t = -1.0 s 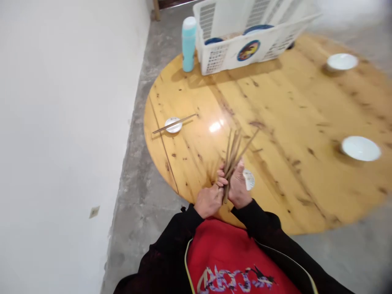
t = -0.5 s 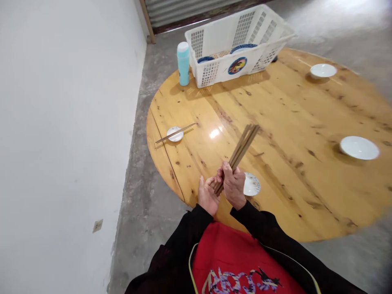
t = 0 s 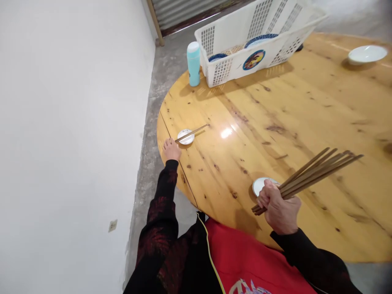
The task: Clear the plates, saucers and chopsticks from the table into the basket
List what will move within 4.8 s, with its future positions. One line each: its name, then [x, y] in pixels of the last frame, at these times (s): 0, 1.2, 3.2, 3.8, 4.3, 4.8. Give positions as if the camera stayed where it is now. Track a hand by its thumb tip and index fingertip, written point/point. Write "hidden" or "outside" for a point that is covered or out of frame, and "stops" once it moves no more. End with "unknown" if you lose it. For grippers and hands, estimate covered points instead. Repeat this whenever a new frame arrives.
bundle of wooden chopsticks: [303, 180] [300, 171] outside outside outside outside
small white saucer: [186, 137] [186, 137] [320, 194] outside outside outside
left hand: [176, 145]/[174, 140] [199, 157]/[202, 158] [289, 189]/[283, 187] outside outside/[377, 138] outside/[375, 146]
right hand: [262, 178]/[270, 192] [273, 173]/[274, 185] outside/[377, 221] outside outside outside

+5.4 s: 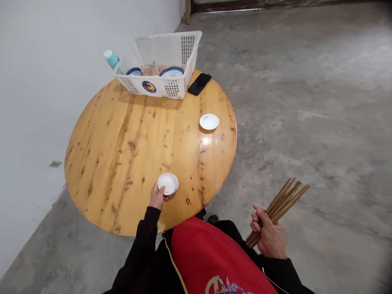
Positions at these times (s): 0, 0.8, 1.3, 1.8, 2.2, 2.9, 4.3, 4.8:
bundle of wooden chopsticks: [276, 212] [311, 137] [331, 103] [261, 79] [212, 111] [195, 62] [154, 68] [156, 66]
small white saucer: [167, 184] [203, 122] [206, 123] [209, 124] [211, 125] [198, 74] [150, 70] [150, 69]
left hand: [165, 184]/[163, 181] [198, 128]/[194, 127] unknown
right hand: [254, 206]/[253, 207] [290, 141]/[286, 146] [310, 108]/[304, 115] [254, 88]/[254, 96] [214, 113]/[217, 119] [197, 67]/[198, 76] [154, 78]/[155, 75] unknown

